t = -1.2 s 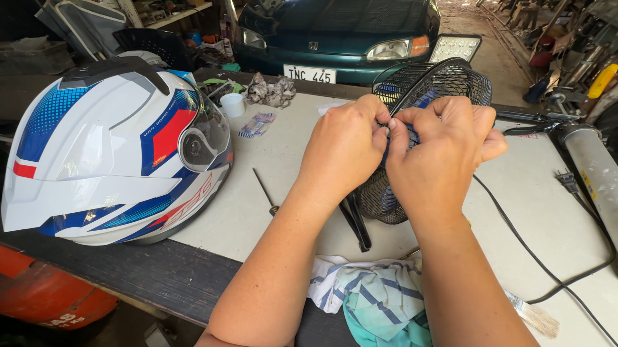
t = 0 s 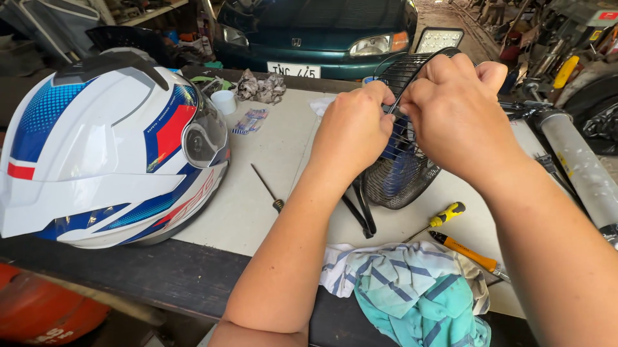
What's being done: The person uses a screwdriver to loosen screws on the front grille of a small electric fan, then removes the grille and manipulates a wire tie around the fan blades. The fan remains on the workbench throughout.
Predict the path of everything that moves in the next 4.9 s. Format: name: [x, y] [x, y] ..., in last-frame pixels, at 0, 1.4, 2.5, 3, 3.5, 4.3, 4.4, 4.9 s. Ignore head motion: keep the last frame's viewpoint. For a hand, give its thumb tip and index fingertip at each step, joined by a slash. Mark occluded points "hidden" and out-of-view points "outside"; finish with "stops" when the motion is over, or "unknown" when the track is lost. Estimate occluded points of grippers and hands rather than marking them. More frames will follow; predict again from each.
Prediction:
small black electric fan with blue blades: [410, 133] [407, 132] [420, 131] [423, 131] [420, 107] [428, 127] [429, 127] [437, 121]
left hand: [390, 118]/[389, 102] [391, 118]/[391, 104] [388, 117]/[394, 110] [393, 112]/[389, 92] [393, 71]/[391, 56] [395, 115]/[392, 102] [398, 119]/[396, 104] [413, 121]/[411, 106]
right hand: [407, 107]/[415, 110] [402, 113]/[414, 109] [435, 148]/[443, 149] [399, 226]/[400, 210] [379, 200]/[372, 185] [419, 225]/[407, 216] [433, 183]/[425, 172] [440, 104]/[449, 109]

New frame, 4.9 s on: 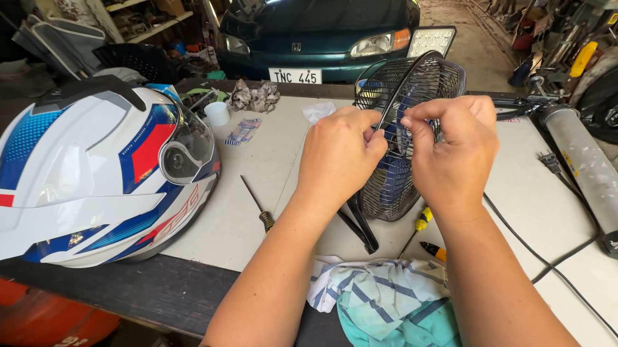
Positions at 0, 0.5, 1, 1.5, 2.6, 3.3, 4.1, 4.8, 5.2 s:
small black electric fan with blue blades: [406, 135] [405, 138] [401, 141] [399, 141] [427, 140] [417, 137] [421, 142] [408, 143] [409, 142]
tiny metal screw: [405, 116] [384, 126] [381, 124] [381, 124] [420, 129] [430, 129] [422, 119] hidden hidden
left hand: [380, 136]/[379, 119] [381, 136]/[382, 120] [381, 135]/[379, 123] [379, 137]/[378, 119] [412, 134]/[414, 127] [427, 190]/[402, 134] [408, 138]/[406, 113] [403, 148]/[408, 119] [406, 150]/[409, 122]
right hand: [408, 117]/[415, 123] [391, 122]/[410, 126] [389, 118]/[408, 102] [390, 120]/[407, 112] [429, 132]/[424, 125] [435, 130]/[437, 126] [429, 125]/[432, 116] [419, 130]/[423, 123] [422, 130]/[423, 129]

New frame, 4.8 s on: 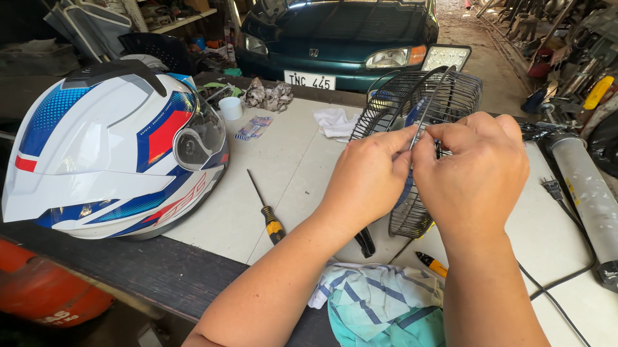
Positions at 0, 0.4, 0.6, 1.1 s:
left hand: [408, 153]/[416, 127] [411, 155]/[417, 129] [411, 154]/[415, 128] [400, 150]/[402, 123]
right hand: [425, 138]/[429, 131] [427, 138]/[429, 137] [425, 139]/[427, 137] [413, 147]/[414, 134]

